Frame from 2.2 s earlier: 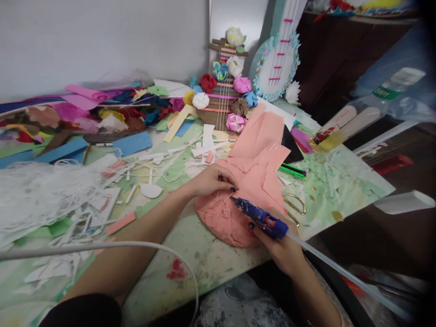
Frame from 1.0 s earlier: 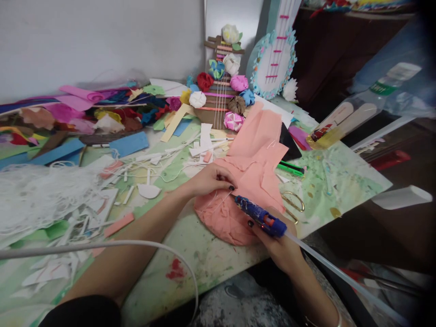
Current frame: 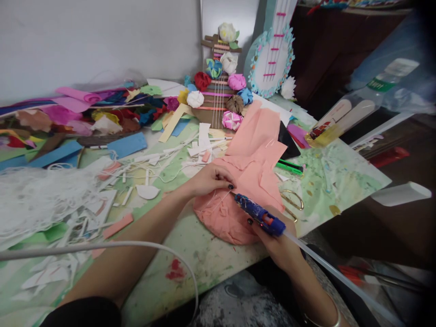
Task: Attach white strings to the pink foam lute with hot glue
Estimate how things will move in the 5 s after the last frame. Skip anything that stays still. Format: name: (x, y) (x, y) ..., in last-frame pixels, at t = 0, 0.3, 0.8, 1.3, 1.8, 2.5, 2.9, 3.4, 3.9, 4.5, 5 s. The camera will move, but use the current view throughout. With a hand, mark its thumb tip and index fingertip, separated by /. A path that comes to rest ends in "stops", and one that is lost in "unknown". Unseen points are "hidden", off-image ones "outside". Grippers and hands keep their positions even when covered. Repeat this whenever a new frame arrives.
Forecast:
blue hot glue gun: (262, 215) (265, 218) (264, 220) (259, 219) (257, 221) stops
right hand: (253, 220)/(255, 224) (255, 221)/(258, 226) (255, 223)/(261, 230) (252, 221)/(257, 229) (252, 223)/(257, 232) (251, 225)/(257, 234) (251, 223)/(258, 232) stops

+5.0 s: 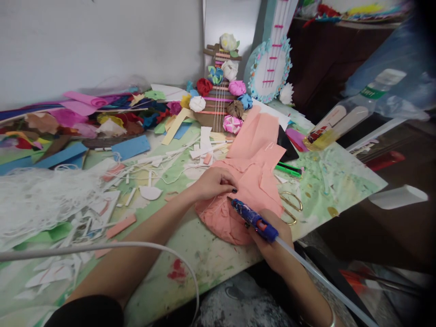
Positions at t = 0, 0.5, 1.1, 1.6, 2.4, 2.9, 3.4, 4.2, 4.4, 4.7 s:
blue hot glue gun: (257, 222) (257, 221) (331, 220) (336, 196) (344, 195) stops
left hand: (233, 189)/(238, 191) (233, 189)/(238, 191) (235, 190)/(241, 180) (234, 174)/(237, 168) (224, 228)/(224, 203) stops
right hand: (252, 223)/(256, 230) (252, 222)/(255, 229) (309, 218)/(317, 217) (328, 204)/(336, 201) (305, 195)/(307, 180) (246, 199)/(234, 193) (245, 200)/(235, 193) stops

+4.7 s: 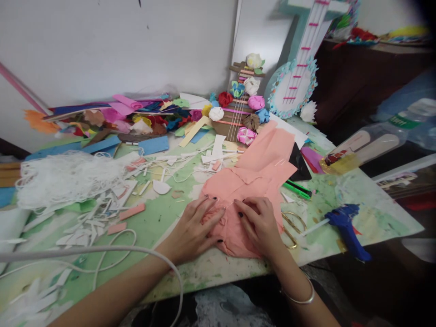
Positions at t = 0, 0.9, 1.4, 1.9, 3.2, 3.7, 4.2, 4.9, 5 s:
pink foam lute: (247, 206) (245, 208) (245, 209) (244, 212) (171, 166) (179, 161) (195, 155) stops
left hand: (220, 237)/(224, 211) (219, 238)/(224, 211) (196, 215)/(202, 218) (187, 225)/(190, 219) (150, 180)/(144, 169) (155, 180)/(150, 169) (175, 189)/(167, 173) (194, 194)/(186, 184) (194, 194)/(187, 183)
right hand: (244, 214)/(235, 203) (276, 204)/(274, 205) (283, 196)/(289, 190) (275, 187)/(292, 173) unknown

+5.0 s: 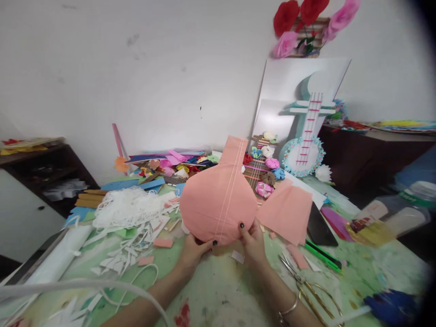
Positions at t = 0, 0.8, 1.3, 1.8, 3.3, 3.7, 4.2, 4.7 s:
pink foam lute: (220, 201) (221, 200) (222, 199) (222, 201) (222, 203) (225, 224) (230, 279) (228, 282)
left hand: (217, 239)/(210, 227) (216, 241)/(209, 226) (214, 238)/(206, 223) (201, 204)/(181, 184) (197, 207)/(194, 200) (184, 201)/(189, 202) (178, 198)/(180, 194) (178, 199)/(179, 201)
right hand: (241, 222)/(244, 210) (242, 222)/(245, 210) (244, 221)/(246, 210) (245, 221)/(246, 210) (246, 220)/(248, 209) (260, 217)/(256, 210) (269, 244)/(263, 233) (268, 255)/(261, 242)

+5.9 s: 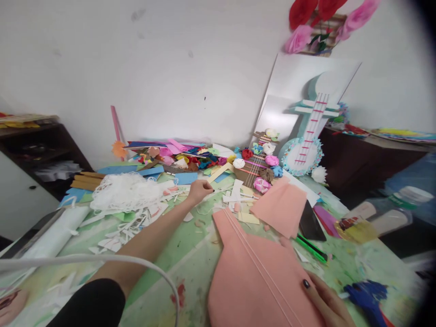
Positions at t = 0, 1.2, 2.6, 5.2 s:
pink foam lute: (260, 282) (266, 300) stops
white string: (219, 191) (223, 204) (237, 182) (269, 300)
left hand: (214, 190)/(211, 191) (198, 208)/(203, 201) (178, 190)/(181, 193) (221, 211)/(218, 212)
right hand: (306, 280)/(295, 268) (244, 208)/(247, 215) (285, 174)/(291, 172) unknown

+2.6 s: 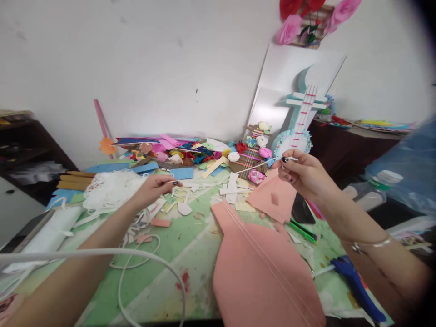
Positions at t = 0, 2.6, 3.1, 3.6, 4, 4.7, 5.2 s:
white string: (235, 173) (267, 278) stops
left hand: (176, 184)/(179, 187) (219, 203)/(216, 204) (220, 204)/(218, 204) stops

